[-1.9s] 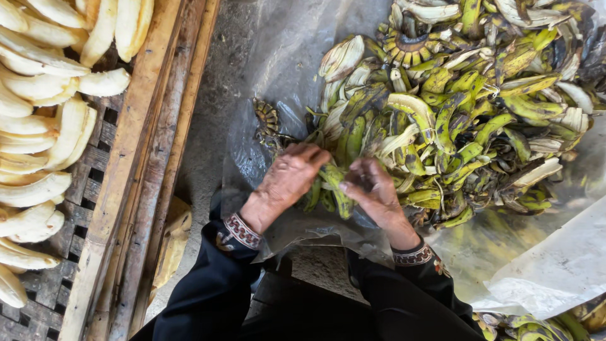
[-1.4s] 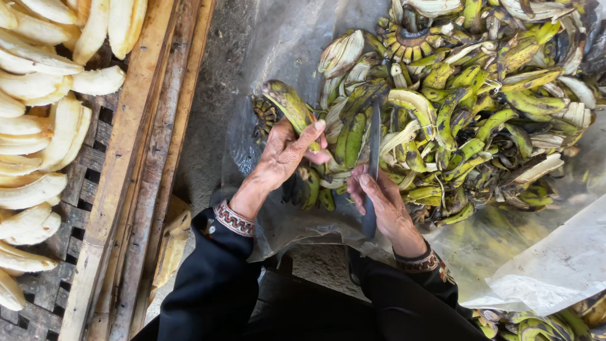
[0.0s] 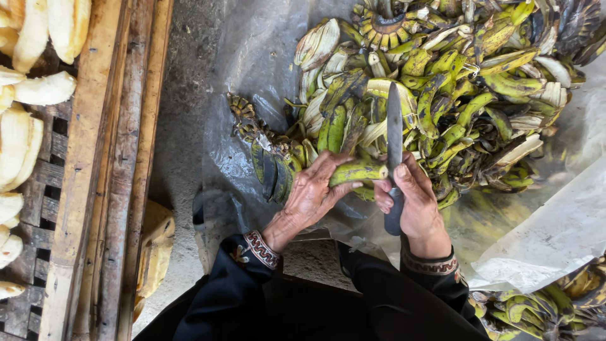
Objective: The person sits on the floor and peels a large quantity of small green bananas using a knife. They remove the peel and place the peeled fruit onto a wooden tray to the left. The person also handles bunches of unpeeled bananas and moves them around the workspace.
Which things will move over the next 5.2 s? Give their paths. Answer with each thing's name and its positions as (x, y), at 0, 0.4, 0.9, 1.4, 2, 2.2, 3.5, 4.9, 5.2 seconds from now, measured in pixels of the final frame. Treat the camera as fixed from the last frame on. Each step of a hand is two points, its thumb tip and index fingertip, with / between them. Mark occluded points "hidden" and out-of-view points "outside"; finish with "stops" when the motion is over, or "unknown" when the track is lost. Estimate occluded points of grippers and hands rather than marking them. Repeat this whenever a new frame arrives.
dark-handled knife: (394, 156) (408, 170) (355, 144) (382, 154) (433, 144) (418, 150) (327, 185) (364, 142) (356, 141)
small banana: (356, 173) (299, 133) (335, 150) (345, 167) (330, 178) (321, 161) (330, 177) (168, 155) hidden
green banana peel: hidden hidden hidden hidden (385, 132) (368, 131) (366, 122) stops
left hand: (356, 187)/(349, 158) (314, 141)/(318, 132) (342, 163)/(332, 133) (351, 187)/(351, 141) (334, 156)/(333, 133) (284, 126)/(308, 112) (300, 134)/(324, 135) (87, 121)/(124, 94) outside
right hand: (402, 168)/(390, 169) (411, 181)/(405, 178) (345, 182)/(351, 159) (361, 171)/(356, 169) (402, 146)/(407, 136) (397, 185)/(377, 169) (355, 203)/(357, 190) (371, 166)/(380, 155) (362, 163)/(373, 146)

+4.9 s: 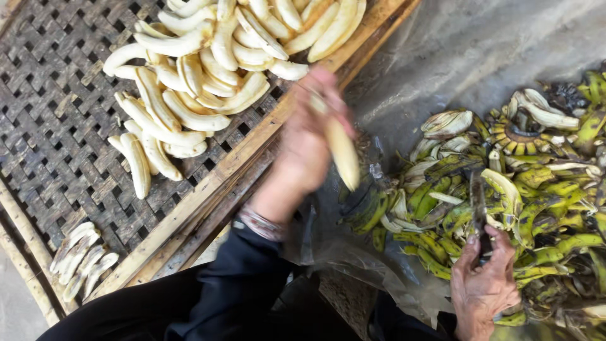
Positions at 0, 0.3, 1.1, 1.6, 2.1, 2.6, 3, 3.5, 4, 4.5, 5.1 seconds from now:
dark-handled knife: (478, 213) (468, 208) (473, 223) (472, 217) (473, 221) (490, 228) (511, 257) (469, 213) (496, 242) (543, 257) (467, 245)
small banana: hidden hidden (415, 193) (446, 206) (453, 223) (449, 231) (422, 173) (456, 205) (457, 219) (455, 232) (428, 194)
bunch of dark green bananas: (365, 204) (365, 204) (369, 197) (362, 184) stops
green banana peel: hidden hidden hidden hidden hidden hidden hidden hidden hidden (481, 234) (508, 214)
left hand: (311, 97)/(335, 89) (168, 29)/outside (394, 178)/(413, 173) (436, 215)/(451, 184) (440, 228)/(456, 196) (448, 255)/(462, 219) (429, 187)/(429, 182) (454, 224)/(455, 203) (460, 228)/(466, 210) (459, 235)/(469, 207) (411, 157)/(432, 156)
right hand: (475, 237)/(491, 232) (465, 231)/(484, 221) (468, 249)/(480, 238) (476, 240)/(498, 215) (476, 240)/(505, 217) (499, 242)/(485, 234) (513, 271)/(503, 262) (447, 232)/(462, 216) (465, 238)/(468, 230) (483, 245)/(485, 239) (459, 269)/(456, 249)

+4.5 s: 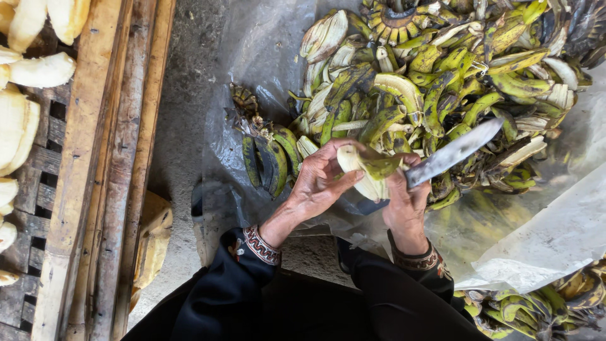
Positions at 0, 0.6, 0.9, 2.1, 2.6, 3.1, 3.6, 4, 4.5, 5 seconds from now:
dark-handled knife: (440, 161) (375, 181) (345, 191) (329, 155) (371, 128) (364, 133) (374, 146) (369, 149) (357, 142) (363, 135)
small banana: (362, 172) (320, 150) (320, 153) (344, 186) (309, 179) outside hidden hidden hidden hidden
small banana: hidden hidden hidden hidden hidden hidden hidden (293, 117) (336, 148) (346, 155)
bunch of dark green bananas: (269, 159) (269, 159) (269, 159) (269, 159) (269, 159) (269, 159) (257, 147) (267, 161) (259, 152) (259, 152)
green banana peel: (382, 167) (394, 137) stops
left hand: (363, 177)/(362, 146) (284, 119)/(309, 107) (281, 119)/(311, 108) (296, 141)/(339, 151) (318, 147)/(320, 135) outside (279, 141)/(288, 122) (284, 127)/(276, 116) (340, 153)/(347, 134) (355, 175)/(343, 145)
right hand: (390, 173)/(392, 164) (373, 210)/(366, 191) (364, 210)/(362, 191) (347, 191)/(361, 168) (376, 160)/(387, 151) (366, 155)/(378, 145) (377, 168)/(388, 154) (374, 173)/(384, 157) (368, 162)/(382, 126) (373, 164)/(373, 145)

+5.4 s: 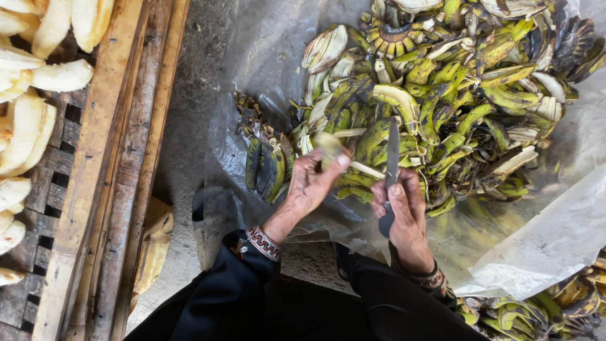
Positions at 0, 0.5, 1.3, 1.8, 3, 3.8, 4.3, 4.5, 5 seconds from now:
dark-handled knife: (391, 175) (374, 159) (394, 173) (442, 165) (326, 185) (323, 171) (337, 156) (372, 154) (367, 152)
small banana: (331, 150) (329, 153) (339, 176) (329, 176) (324, 172) (336, 187) (327, 184) (277, 168) hidden
green banana peel: hidden hidden (353, 169) (387, 144) (357, 130) stops
left hand: (347, 162)/(346, 156) (337, 162)/(326, 135) (358, 182)/(348, 156) (341, 171)/(337, 144) (279, 136)/(320, 140) (305, 147)/(333, 156) (332, 162)/(333, 149) (277, 137)/(263, 119) (71, 118)/(14, 89)
right hand: (397, 189)/(392, 180) (369, 183)/(370, 165) (368, 178)/(370, 179) (409, 165)/(408, 157) (351, 204)/(352, 190) (339, 191)/(352, 176) (357, 172)/(366, 168) (374, 175)/(385, 170) (370, 172)/(382, 160)

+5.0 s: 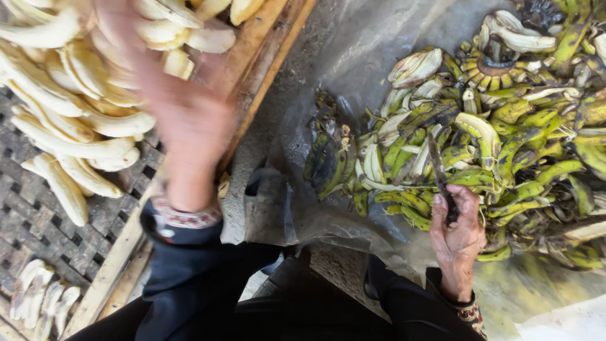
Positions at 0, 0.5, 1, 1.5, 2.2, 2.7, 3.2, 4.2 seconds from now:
dark-handled knife: (440, 175) (438, 183) (441, 179) (435, 187) (464, 179) (464, 184) (506, 216) (455, 189)
small banana: hidden (346, 170) (386, 134) (424, 187) (432, 193) (431, 201) (380, 151) (415, 196)
bunch of dark green bananas: (329, 166) (332, 162) (348, 157) stops
left hand: (215, 78)/(196, 45) (339, 154)/(345, 150) (382, 156)/(381, 131) (408, 200)/(413, 173) (420, 206)/(420, 176) (424, 212)/(423, 188) (387, 154)/(388, 145) (426, 208)/(430, 170)
right hand: (438, 196)/(455, 187) (439, 204)/(453, 194) (442, 209)/(452, 195) (439, 207)/(465, 179) (462, 209)/(466, 195) (467, 207)/(458, 204) (512, 226)/(494, 223) (427, 204)/(428, 190)

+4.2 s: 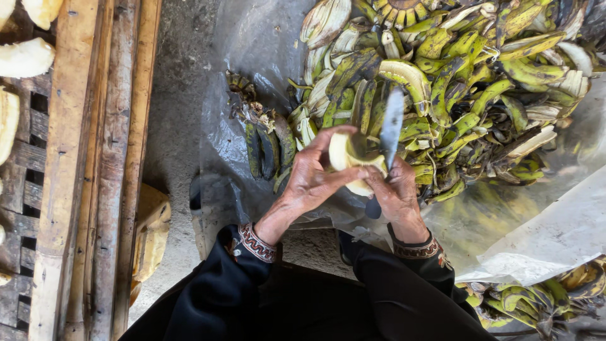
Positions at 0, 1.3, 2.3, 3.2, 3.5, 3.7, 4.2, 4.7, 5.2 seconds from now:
dark-handled knife: (388, 147) (508, 189) (341, 183) (331, 160) (319, 144) (337, 142) (384, 136) (395, 167) (384, 168)
small banana: (350, 166) (326, 154) (322, 151) (346, 178) (348, 180) (347, 182) (13, 96) hidden hidden
small banana: (285, 142) (285, 142) (285, 142) (285, 142) (285, 142) (285, 142) (285, 142) (290, 134) (295, 126)
green banana peel: (365, 152) (420, 116) stops
left hand: (362, 175)/(356, 135) (297, 125)/(327, 112) (288, 117)/(307, 111) (318, 136)/(341, 140) (310, 145)/(341, 149) (345, 153)/(349, 146) outside (276, 145)/(298, 131) (274, 130)/(269, 113)
right hand: (365, 169)/(363, 154) (462, 184)/(459, 176) (361, 200)/(362, 186) (349, 185)/(361, 168) (353, 183)/(362, 163) (353, 171)/(361, 159) (388, 161)/(397, 145) (386, 177)/(375, 169) (374, 183)/(365, 174)

